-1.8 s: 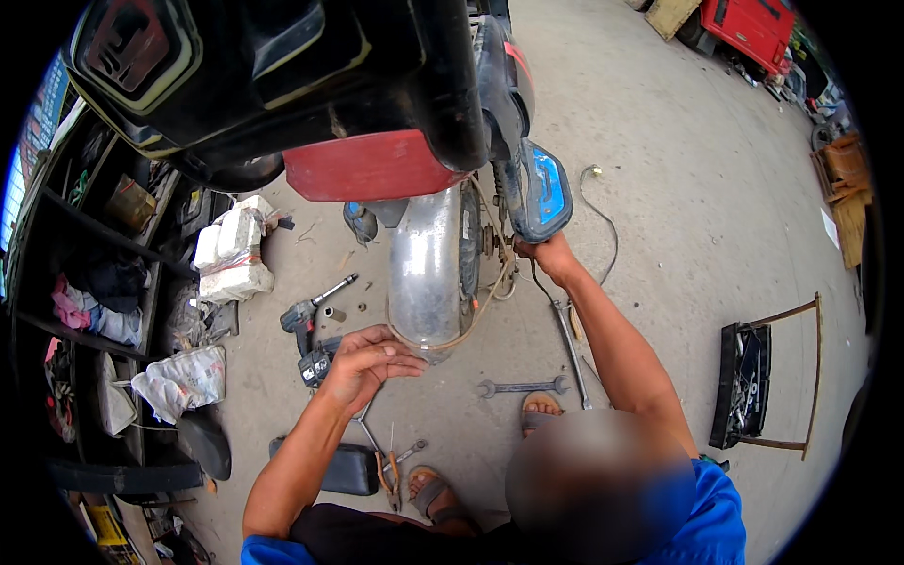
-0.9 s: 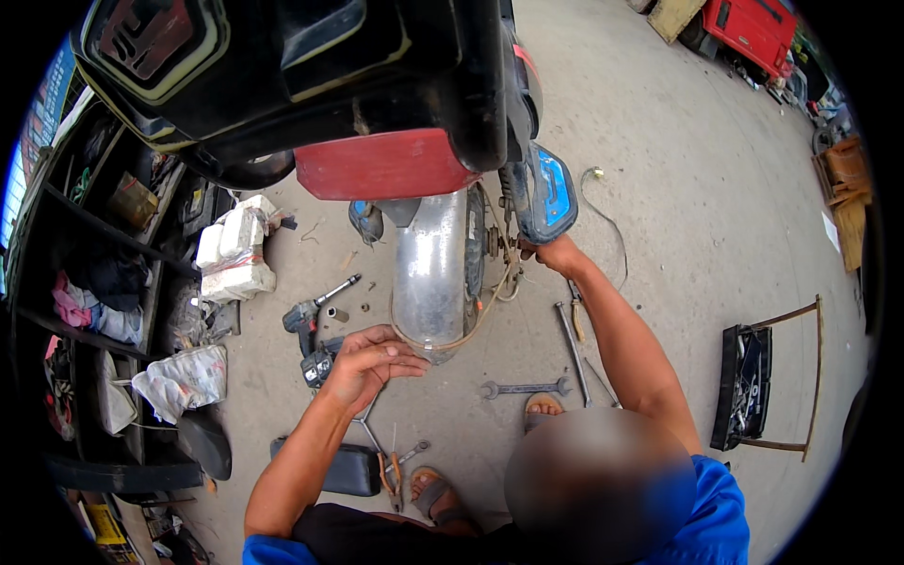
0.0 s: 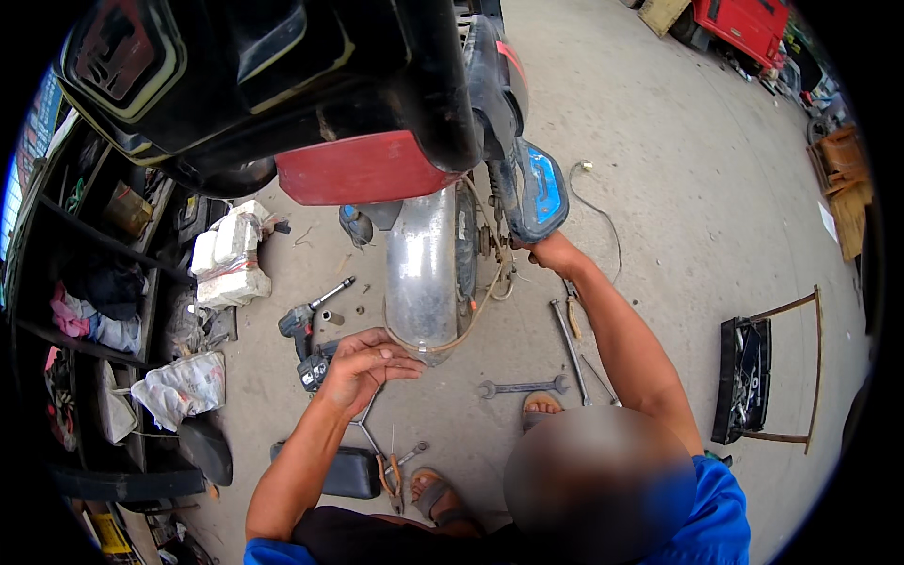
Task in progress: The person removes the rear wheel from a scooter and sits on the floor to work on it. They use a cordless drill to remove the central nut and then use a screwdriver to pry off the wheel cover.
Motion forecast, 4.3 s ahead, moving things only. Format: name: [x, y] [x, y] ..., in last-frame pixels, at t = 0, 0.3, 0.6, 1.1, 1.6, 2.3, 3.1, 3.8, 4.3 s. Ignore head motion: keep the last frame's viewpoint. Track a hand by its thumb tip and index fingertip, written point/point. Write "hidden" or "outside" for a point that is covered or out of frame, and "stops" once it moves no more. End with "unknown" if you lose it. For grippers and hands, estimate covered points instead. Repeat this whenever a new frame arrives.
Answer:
left hand: [385, 353]/[407, 340] [389, 354]/[406, 342] [389, 353]/[405, 341] [388, 353]/[405, 340] [387, 352]/[403, 341] [399, 355]/[416, 343] [397, 333]/[415, 330] [399, 240]/[397, 229] [399, 247]/[396, 232]
right hand: [516, 249]/[513, 237] [518, 239]/[514, 232] [515, 238]/[514, 236] [516, 241]/[520, 237] [512, 240]/[520, 241] [528, 260]/[528, 254] [519, 253]/[517, 237] [515, 251]/[507, 238] [518, 251]/[507, 242]

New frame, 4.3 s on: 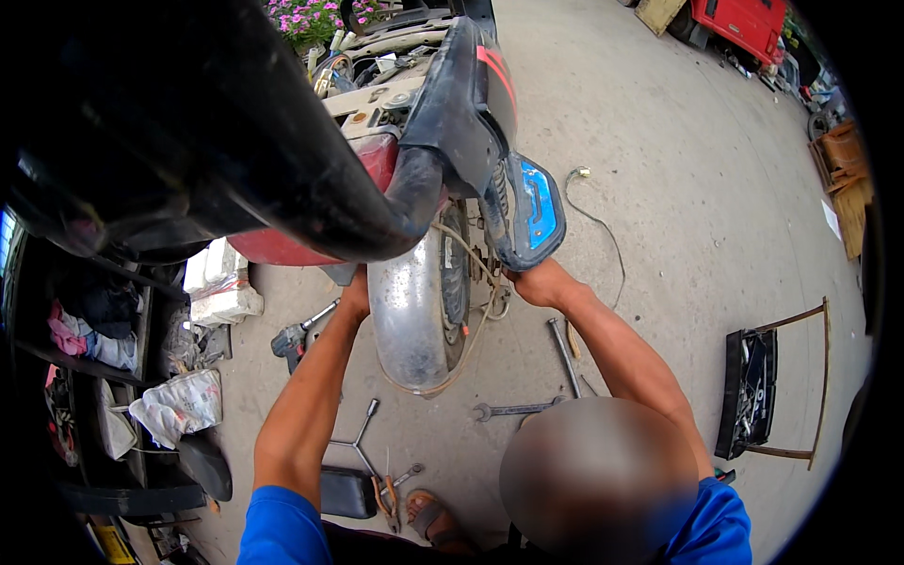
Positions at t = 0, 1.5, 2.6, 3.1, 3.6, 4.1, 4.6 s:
scooter rear wheel with hub motor: [452, 285] [455, 290] [456, 301] [451, 311] [454, 309] [459, 306] [457, 314]
left hand: [393, 267]/[390, 251] [438, 325]/[465, 326] [439, 324]/[462, 327] [433, 309]/[456, 313] [442, 324]/[463, 325] stops
right hand: [515, 273]/[504, 263] [523, 278]/[516, 267] [517, 265]/[517, 261] [525, 269]/[524, 266] stops

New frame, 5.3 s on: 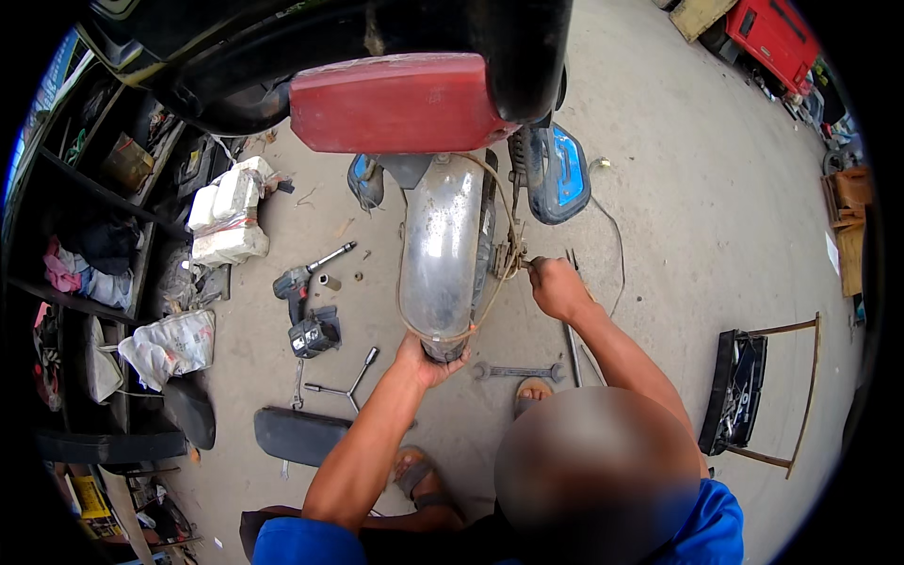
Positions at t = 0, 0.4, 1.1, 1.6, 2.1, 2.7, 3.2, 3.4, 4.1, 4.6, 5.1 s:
scooter rear wheel with hub motor: [473, 268] [465, 258] [464, 299] [471, 336] [479, 365] [531, 367] [539, 374] [545, 368] [546, 370] [563, 350] [559, 337]
left hand: [429, 311]/[460, 315] [407, 337]/[409, 338] [463, 351]/[428, 349] [486, 365]/[456, 369] [502, 399]/[489, 395] [592, 408]/[588, 412] [631, 401]/[618, 380] [634, 397]/[626, 360] [524, 380]/[523, 284] [541, 355]/[531, 279] [541, 343]/[527, 279]
right hand: [536, 275]/[538, 279] [527, 287]/[529, 290] [527, 285]/[529, 284] [535, 287]/[534, 282] [535, 300]/[534, 296] [558, 295]/[553, 291] [547, 396]/[546, 338] [557, 405]/[546, 342] [542, 375]/[536, 329] [597, 348]/[631, 295] [632, 404]/[638, 398]

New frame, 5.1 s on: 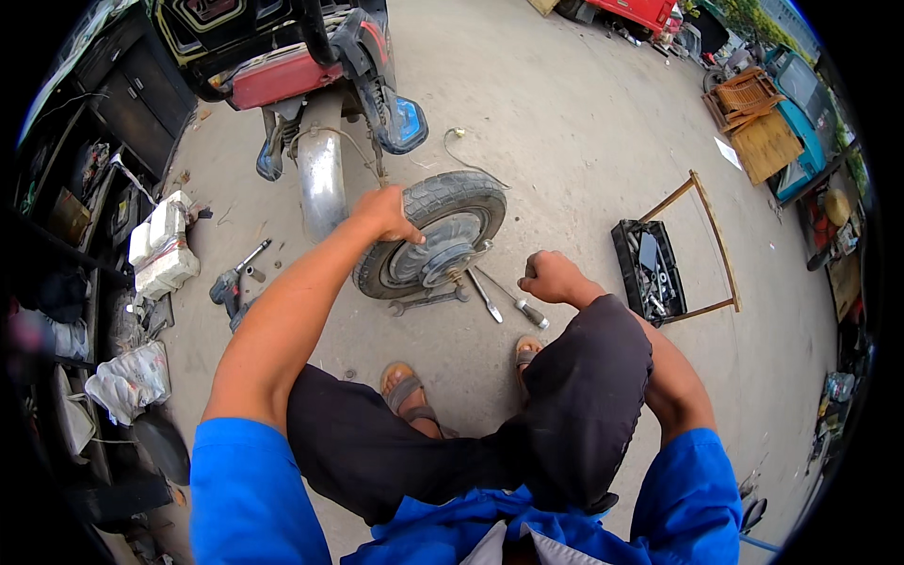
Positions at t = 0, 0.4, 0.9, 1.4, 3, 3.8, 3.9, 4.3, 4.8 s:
scooter rear wheel with hub motor: [435, 240] [440, 236] [440, 230] [434, 227] [563, 248] [554, 246] stops
long screwdriver with gray handle: [520, 304] [527, 302] [514, 277] hidden [616, 274] stops
steel tire lever: [484, 295] [484, 295] [484, 295] [476, 285] [606, 285] stops
metal axle nut: hidden [459, 273] [459, 273] [459, 273] [459, 273] [555, 294] [554, 292] [565, 293] [579, 299]
left hand: [419, 245]/[398, 205] [416, 247]/[394, 210] [412, 243]/[391, 209] [402, 234]/[381, 207] [568, 234]/[550, 207] [560, 224]/[544, 198] stops
right hand: [526, 284]/[532, 281] [522, 309]/[527, 300] [509, 302]/[519, 300] [485, 304]/[491, 295] [572, 302]/[555, 310] [556, 288]/[544, 294] [554, 287]/[543, 292] [562, 296]/[556, 299] [574, 298]/[567, 304]

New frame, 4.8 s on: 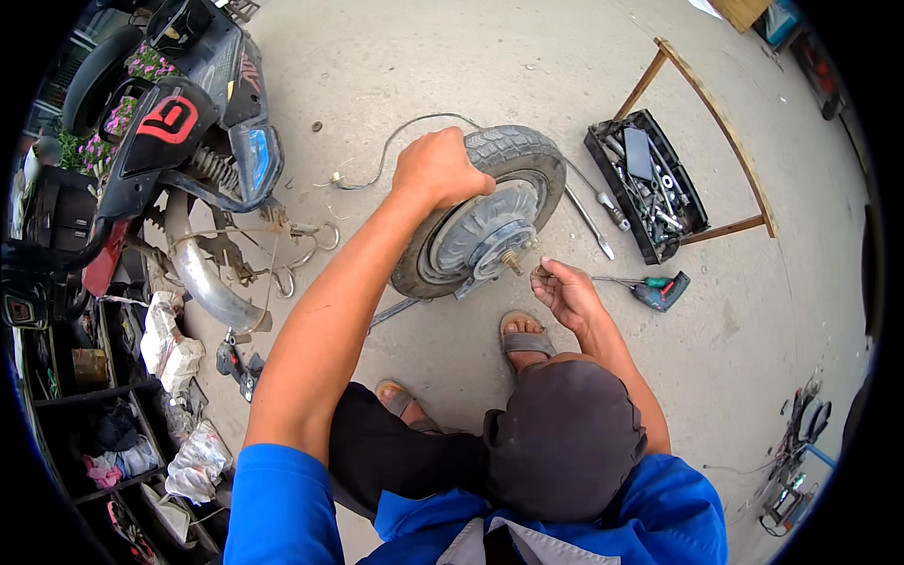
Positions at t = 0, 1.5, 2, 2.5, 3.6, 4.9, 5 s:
scooter rear wheel with hub motor: [480, 219] [489, 220] [492, 220] [493, 220] [495, 219] [502, 226] [504, 227]
metal axle nut: [542, 271] hidden hidden hidden hidden [676, 410] [676, 410]
small metal axle spacer: [508, 257] [508, 257] [518, 266] [524, 274] [662, 402] [685, 397] [685, 397]
left hand: [486, 188]/[455, 159] [487, 191]/[457, 162] [493, 190]/[471, 166] [497, 191]/[474, 167] [491, 187]/[462, 158] [510, 197]/[484, 169] [513, 197]/[486, 168]
right hand: [546, 258]/[541, 267] [541, 262]/[527, 267] [520, 255]/[512, 260] [525, 260]/[518, 265] [662, 402]/[670, 399] [525, 239]/[513, 249] [527, 240]/[513, 249]

